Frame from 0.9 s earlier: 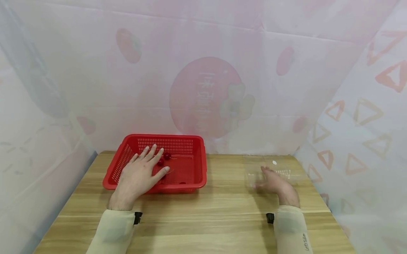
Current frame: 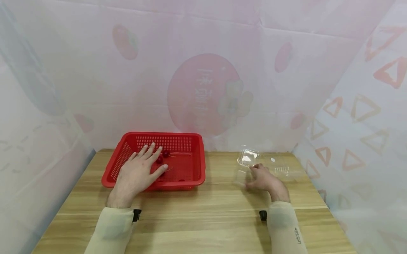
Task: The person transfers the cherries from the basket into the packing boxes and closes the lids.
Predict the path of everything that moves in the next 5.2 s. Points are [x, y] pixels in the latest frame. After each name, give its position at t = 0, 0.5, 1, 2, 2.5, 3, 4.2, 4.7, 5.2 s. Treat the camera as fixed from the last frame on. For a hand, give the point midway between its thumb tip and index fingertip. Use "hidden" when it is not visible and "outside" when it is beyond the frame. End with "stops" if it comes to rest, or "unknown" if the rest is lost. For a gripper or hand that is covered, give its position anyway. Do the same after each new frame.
clear plastic clamshell box: [246, 167] [238, 168] stops
dark red cherry: [162, 174] [162, 174] [162, 174] [162, 172] [165, 170] [168, 168] [195, 164] [208, 165] [217, 170]
right hand: [241, 175] [234, 173] [232, 174] unknown

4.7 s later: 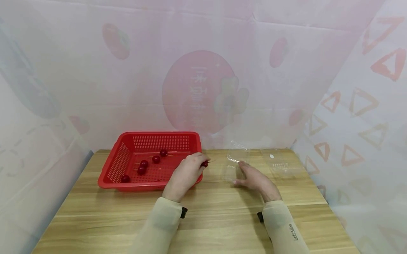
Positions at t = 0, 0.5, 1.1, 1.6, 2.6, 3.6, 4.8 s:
dark red cherry: [205, 164] [215, 169] [224, 174] hidden hidden [227, 170] [227, 173]
left hand: [202, 164] [213, 168] [219, 175] [222, 177] [220, 179] [222, 170] [182, 154]

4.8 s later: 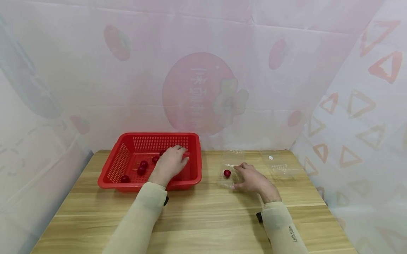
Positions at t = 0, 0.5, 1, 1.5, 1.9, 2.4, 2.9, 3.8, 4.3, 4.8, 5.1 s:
dark red cherry: [155, 160] hidden hidden hidden hidden hidden hidden [157, 162] [170, 161] [178, 160] [181, 159]
left hand: [182, 155] [168, 155] [160, 159] [159, 163] [157, 167] [158, 166] [158, 166] [158, 168] [167, 164] [175, 162] [179, 161]

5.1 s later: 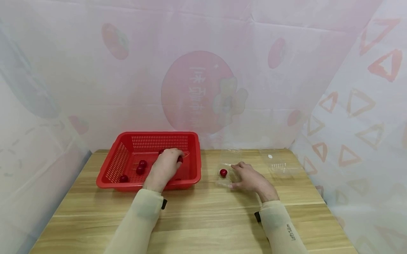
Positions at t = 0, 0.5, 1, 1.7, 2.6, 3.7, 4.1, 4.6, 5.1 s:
dark red cherry: [180, 159] [193, 159] [205, 163] [217, 171] hidden [221, 181] stops
left hand: [178, 160] [190, 158] [202, 161] [213, 168] [217, 177] [207, 162] [200, 156] [188, 152] [176, 152]

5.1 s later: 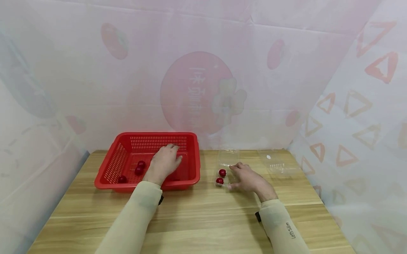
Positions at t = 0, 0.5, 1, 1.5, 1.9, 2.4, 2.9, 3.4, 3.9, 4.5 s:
left hand: [175, 152] [166, 154] [164, 159] [163, 160] [163, 160] [163, 162] [164, 160] [164, 159] [164, 153] unknown

